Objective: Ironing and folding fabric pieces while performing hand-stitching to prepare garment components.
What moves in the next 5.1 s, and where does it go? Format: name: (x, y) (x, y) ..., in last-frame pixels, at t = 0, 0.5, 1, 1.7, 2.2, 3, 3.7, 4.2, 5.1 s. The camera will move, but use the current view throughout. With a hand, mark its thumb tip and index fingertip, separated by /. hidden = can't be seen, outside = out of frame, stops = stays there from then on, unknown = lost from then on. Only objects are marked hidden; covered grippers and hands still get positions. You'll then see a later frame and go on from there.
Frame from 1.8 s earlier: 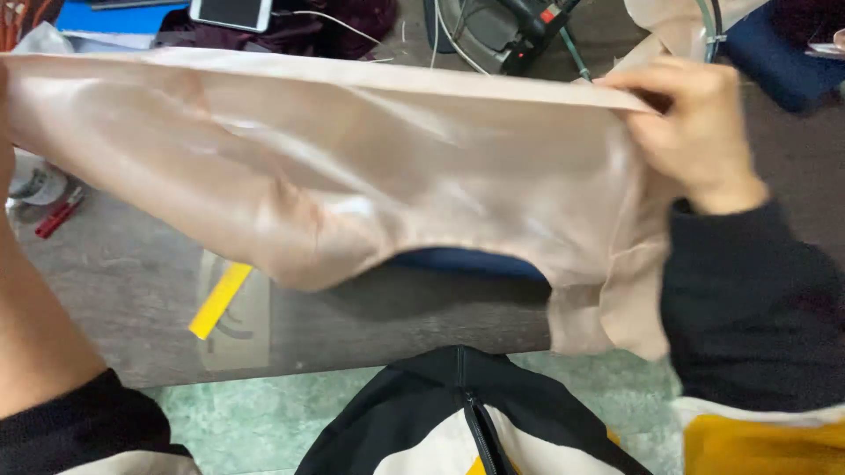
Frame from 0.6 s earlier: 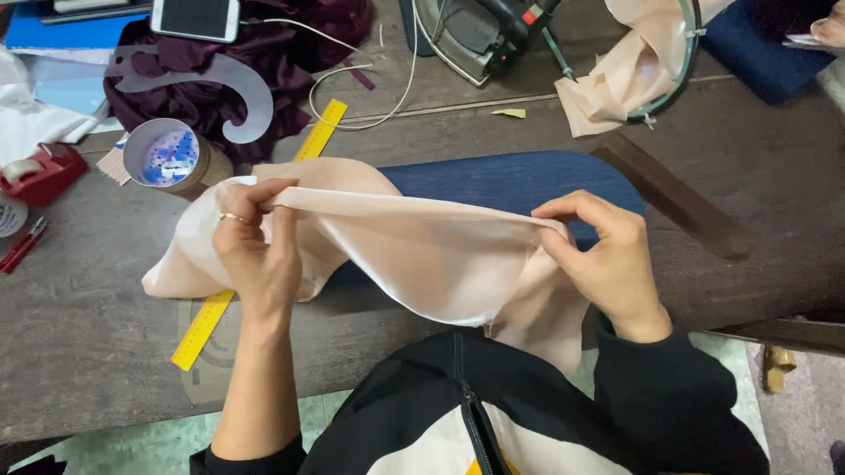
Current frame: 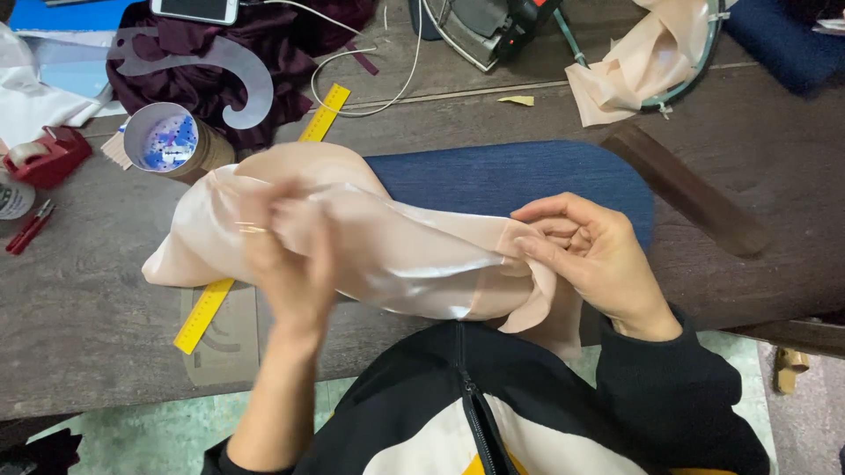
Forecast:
peach satin garment piece: (370, 237) (348, 230) (335, 234) (336, 237) (335, 233) (334, 234) (333, 233) (326, 234) (390, 258)
thin white thread: hidden hidden hidden hidden hidden hidden (487, 248) (495, 243) (594, 202)
left hand: (321, 209)/(312, 185) (475, 254)/(470, 254) (464, 247)/(471, 230) (457, 237)/(462, 260) (465, 248)/(473, 256) (468, 248)/(478, 258) (470, 259)/(467, 257) (474, 250)/(478, 250) (404, 255)/(390, 230)
right hand: (521, 243)/(515, 212) (515, 250)/(511, 222) (517, 244)/(503, 216) (508, 249)/(498, 259) (493, 244)/(485, 243) (483, 249)/(489, 245) (497, 246)/(506, 255) (514, 229)/(515, 238) (689, 158)/(683, 167)

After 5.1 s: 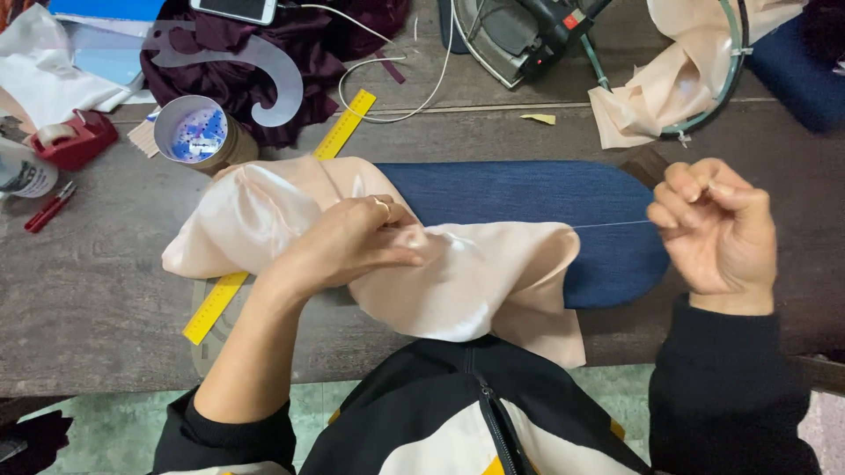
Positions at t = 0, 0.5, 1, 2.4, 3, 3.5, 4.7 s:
peach satin garment piece: (409, 264) (449, 255) (501, 262) (469, 251) (463, 253) stops
left hand: (424, 262)/(411, 237) (319, 224)/(325, 180) (332, 220)/(338, 198) (437, 227)/(450, 227) (435, 221)/(446, 228) (443, 228)/(447, 233) (443, 228)/(456, 229)

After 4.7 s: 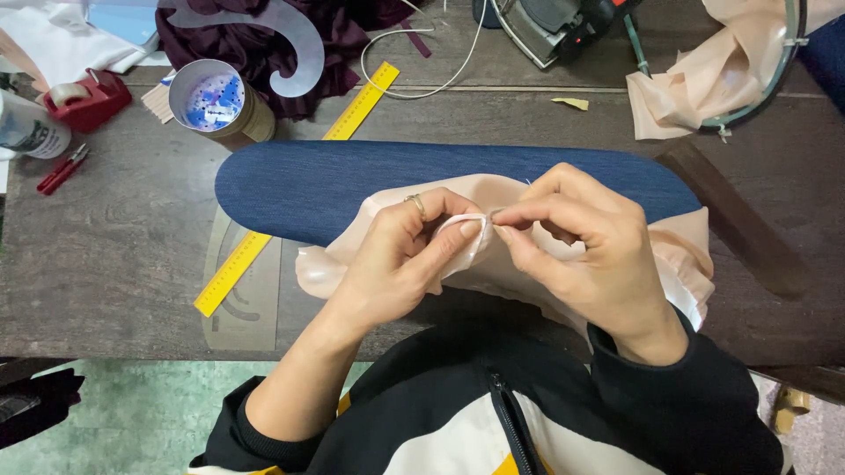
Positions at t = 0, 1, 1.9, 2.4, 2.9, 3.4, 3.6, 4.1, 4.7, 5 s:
left hand: (472, 224)/(485, 225) (473, 223)/(485, 227) (461, 226)/(465, 235) (466, 226)/(473, 233) (472, 226)/(474, 239) (474, 228)/(474, 252) (476, 233)/(481, 247) (471, 226)/(480, 240) (482, 237)/(483, 251) (481, 255)/(483, 251)
right hand: (504, 224)/(496, 219) (502, 223)/(495, 218) (552, 207)/(551, 210) (516, 229)/(509, 222) (504, 227)/(495, 218) (498, 227)/(492, 223) (509, 219)/(505, 225) (517, 227)/(506, 215) (506, 225)/(498, 229) (519, 226)/(523, 229)

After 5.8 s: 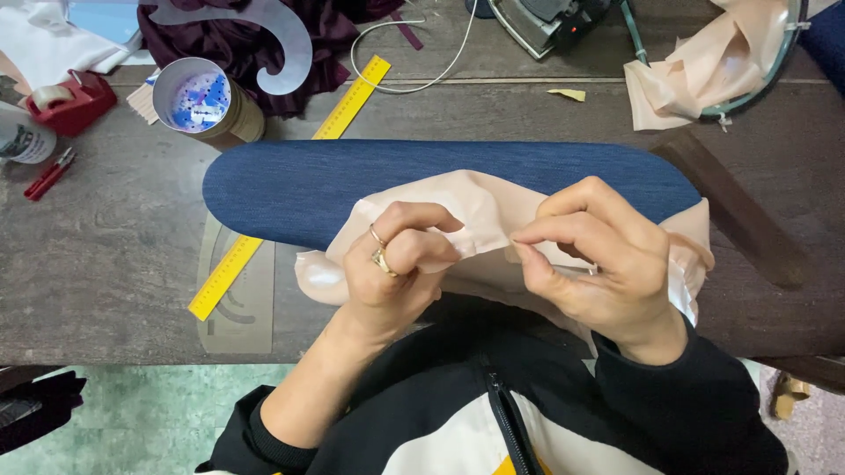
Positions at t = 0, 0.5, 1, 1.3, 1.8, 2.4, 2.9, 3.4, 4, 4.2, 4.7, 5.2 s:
peach satin garment piece: (488, 251) (481, 252) (484, 253) (488, 254) (484, 255) (500, 267) (493, 266) (489, 271) (480, 263) (483, 262) (470, 261) (492, 272)
left hand: (448, 235)/(443, 254) (458, 248)/(456, 237) (469, 245)/(466, 244) (470, 248)/(461, 247) (470, 248)/(463, 250) (479, 261)/(486, 234) (482, 265)/(485, 251) (491, 272)/(482, 264) (452, 245)/(450, 250) (470, 256)/(463, 258) stops
right hand: (517, 232)/(517, 235) (495, 236)/(490, 225) (504, 229)/(490, 223) (505, 231)/(499, 229) (496, 234)/(490, 225) (497, 245)/(497, 247) (501, 241)/(494, 250) (509, 264)/(502, 275) (494, 279)/(505, 289) (494, 294)/(480, 304) (467, 249)/(488, 261) (502, 205)/(519, 243)

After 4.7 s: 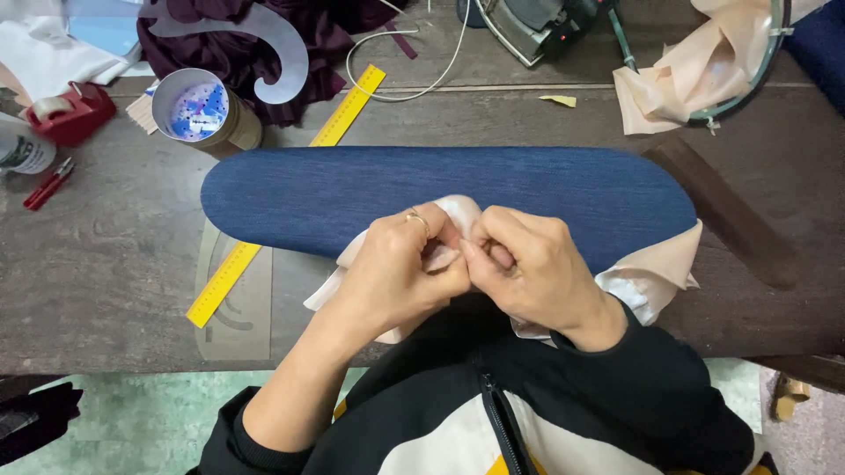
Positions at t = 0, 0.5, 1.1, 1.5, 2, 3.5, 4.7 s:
peach satin garment piece: (465, 257) (486, 267) (429, 250) (420, 224) (433, 223) (452, 222) (545, 234)
left hand: (467, 257)/(451, 255) (461, 257)/(455, 256) (263, 124)/(264, 126) (231, 93)/(229, 92) (217, 117)/(214, 125) (263, 130)/(258, 128) (511, 186)/(484, 210)
right hand: (461, 246)/(482, 257) (494, 201)/(511, 239) (632, 293)/(630, 293) (695, 282)/(701, 274) (825, 175)/outside (728, 162)/(723, 168) (809, 76)/(821, 93)

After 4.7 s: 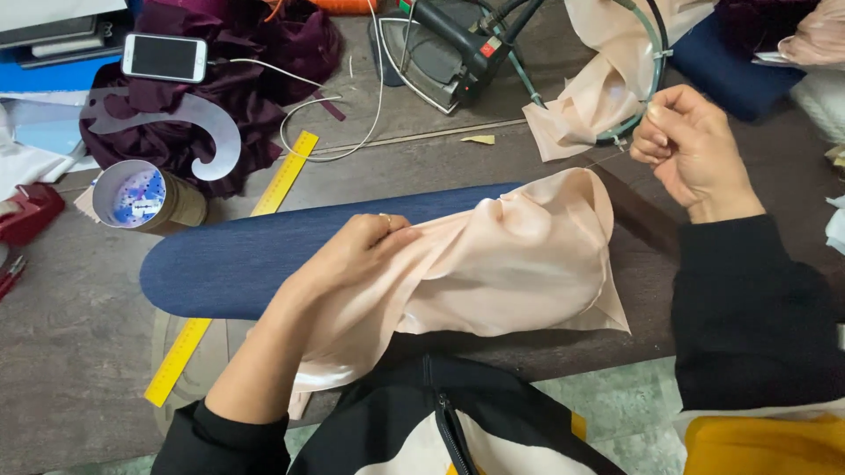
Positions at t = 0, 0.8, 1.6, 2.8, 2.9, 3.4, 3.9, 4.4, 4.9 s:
peach satin garment piece: (456, 270) (463, 284) (433, 291) (421, 308) (421, 308) (431, 301) (426, 287) (425, 286) (415, 294)
thin white thread: hidden (564, 177) hidden hidden hidden hidden (545, 178) hidden hidden
left hand: (417, 231)/(398, 256) (454, 259)/(450, 258) (409, 258)/(414, 251) (411, 257)/(424, 266) (412, 256)/(422, 270) (417, 260)/(420, 267) (372, 246)/(372, 255) (371, 248)/(375, 250) (374, 251)/(369, 260)
right hand: (649, 106)/(661, 118) (560, 168)/(559, 153) (498, 252)/(493, 249) (438, 246)/(435, 256) (444, 248)/(447, 260) (478, 220)/(482, 232) (715, 123)/(693, 129) (501, 210)/(495, 189) (418, 260)/(418, 260)

